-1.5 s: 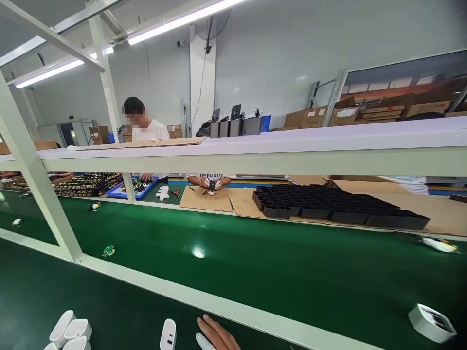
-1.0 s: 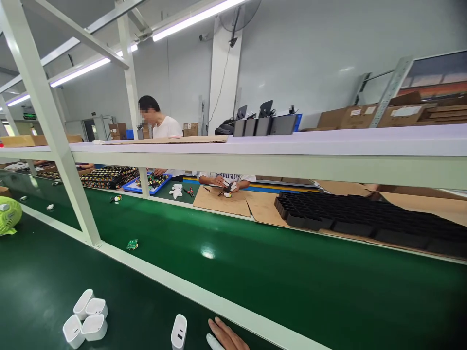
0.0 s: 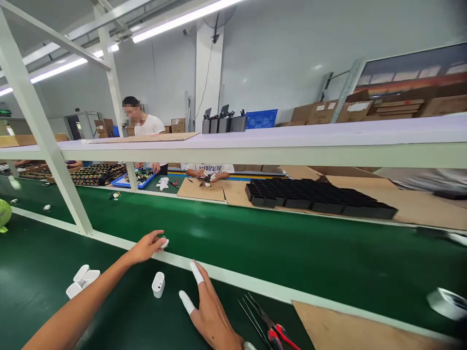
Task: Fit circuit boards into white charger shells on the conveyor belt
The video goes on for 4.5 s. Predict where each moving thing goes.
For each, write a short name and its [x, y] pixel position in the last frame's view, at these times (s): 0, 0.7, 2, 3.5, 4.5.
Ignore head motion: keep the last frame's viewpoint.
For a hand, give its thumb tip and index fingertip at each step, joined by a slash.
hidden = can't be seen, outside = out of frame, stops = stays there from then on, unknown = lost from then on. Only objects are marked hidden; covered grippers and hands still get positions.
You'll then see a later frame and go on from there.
white charger shell: [158, 284] [157, 289] [156, 301] [155, 298] [162, 288]
green circuit board with white cap: [163, 244] [173, 297] [120, 284] [136, 280] [160, 281]
left hand: [166, 240]/[166, 234] [159, 298]/[166, 275] [160, 314]/[162, 275] [164, 328]/[169, 287] [163, 298]/[165, 305]
right hand: [189, 292]/[192, 263] [197, 322]/[188, 292] [176, 312]/[165, 296] [170, 323]/[157, 310] [187, 300]/[179, 289]

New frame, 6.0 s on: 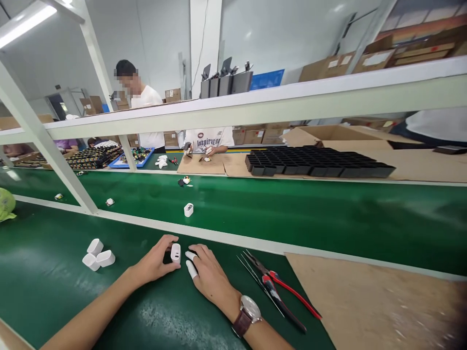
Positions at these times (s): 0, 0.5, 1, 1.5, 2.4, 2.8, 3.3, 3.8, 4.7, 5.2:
white charger shell: [176, 254] [176, 253] [177, 253] [177, 253] [173, 259] [172, 257] [167, 258] [166, 258] [164, 255] [163, 247]
green circuit board with white cap: [110, 201] [110, 201] [110, 201] [141, 201] [174, 248] [165, 240] [141, 238] [146, 240] [148, 242] [156, 236]
left hand: [177, 265]/[179, 241] [179, 269]/[179, 240] [162, 231]/[161, 216] [150, 200]/[148, 196] [177, 272]/[183, 251] [175, 272]/[174, 241] [175, 271]/[175, 242] [176, 273]/[177, 245] [176, 278]/[179, 247] [173, 267]/[177, 268]
right hand: [193, 260]/[186, 255] [197, 263]/[186, 255] [195, 257]/[186, 254] [198, 255]/[190, 244] [195, 266]/[185, 251] [197, 260]/[188, 246] [189, 270]/[177, 247] [192, 272]/[178, 254] [182, 280]/[174, 263] [193, 257]/[186, 250]

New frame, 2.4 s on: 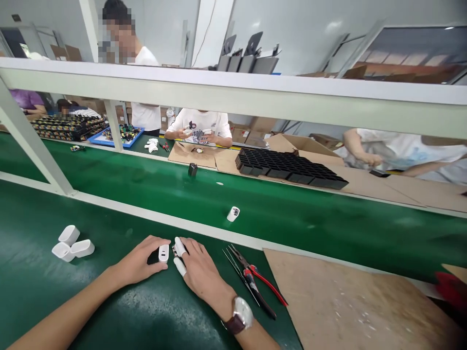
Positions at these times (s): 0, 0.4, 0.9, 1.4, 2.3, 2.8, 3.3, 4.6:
white charger shell: [163, 254] [162, 252] [159, 255] [160, 256] [160, 255] [163, 249] [156, 195] [192, 209]
green circuit board with white cap: [176, 250] [169, 245] [141, 247] [149, 247] [149, 248] [165, 243] [159, 193] [192, 207]
white charger shell: [83, 248] [83, 248] [83, 248] [83, 248] [83, 248] [83, 248] [83, 248] [106, 246]
green circuit board with white cap: [9, 167] [9, 167] [9, 167] [9, 167] [9, 167] [9, 167] [9, 167] [173, 265]
left hand: [164, 265]/[172, 244] [162, 264]/[164, 233] [162, 264]/[166, 236] [164, 266]/[168, 238] [163, 270]/[168, 240] [161, 260]/[167, 262] [158, 195]/[155, 195] [107, 251]/[108, 249]
right hand: [182, 258]/[173, 243] [186, 253]/[179, 240] [179, 265]/[170, 242] [182, 267]/[169, 248] [170, 274]/[163, 257] [183, 251]/[175, 243] [185, 251]/[177, 244] [178, 261]/[169, 251]

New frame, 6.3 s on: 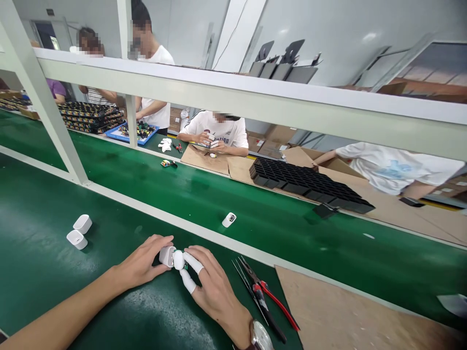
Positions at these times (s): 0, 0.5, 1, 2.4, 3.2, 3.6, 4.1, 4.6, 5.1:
white charger shell: [167, 256] [167, 257] [171, 263] [173, 262] [173, 259] [175, 258] [174, 260] [173, 265] [171, 270]
green circuit board with white cap: [179, 260] [177, 260] [181, 262] [176, 257] [176, 259] [182, 260] [177, 262] [172, 268] [169, 272]
metal tweezers: [245, 282] [245, 282] [245, 282] [245, 282] [245, 282] [245, 282] [239, 270] [188, 276] [184, 280]
left hand: [167, 265]/[175, 238] [169, 265]/[176, 240] [172, 274]/[177, 244] [172, 275]/[175, 246] [172, 272]/[177, 252] [172, 265]/[177, 262] [170, 265]/[171, 264] [175, 281]/[184, 255] [172, 280]/[183, 259]
right hand: [188, 268]/[182, 253] [188, 270]/[179, 258] [188, 271]/[180, 263] [177, 273]/[170, 266] [191, 255]/[185, 241] [187, 257]/[183, 247] [240, 286]/[231, 279] [199, 288]/[190, 283] [198, 288]/[187, 288]

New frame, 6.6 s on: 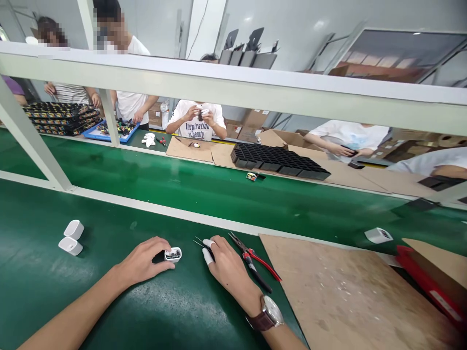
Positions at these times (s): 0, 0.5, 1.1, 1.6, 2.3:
white charger shell: [173, 255] [174, 255] [175, 252] [164, 222] [164, 188]
green circuit board with white cap: [174, 255] [175, 255] [176, 253] [165, 221] [165, 186]
metal tweezers: [204, 246] [216, 252] [220, 250] stops
left hand: [172, 265]/[171, 253] [171, 264]/[170, 248] [171, 256]/[174, 259] [160, 223]/[159, 213] [136, 198]/[132, 207]
right hand: [211, 248]/[205, 248] [193, 244]/[186, 238] [215, 247]/[206, 239] [181, 244]/[176, 237] [185, 242]/[177, 238]

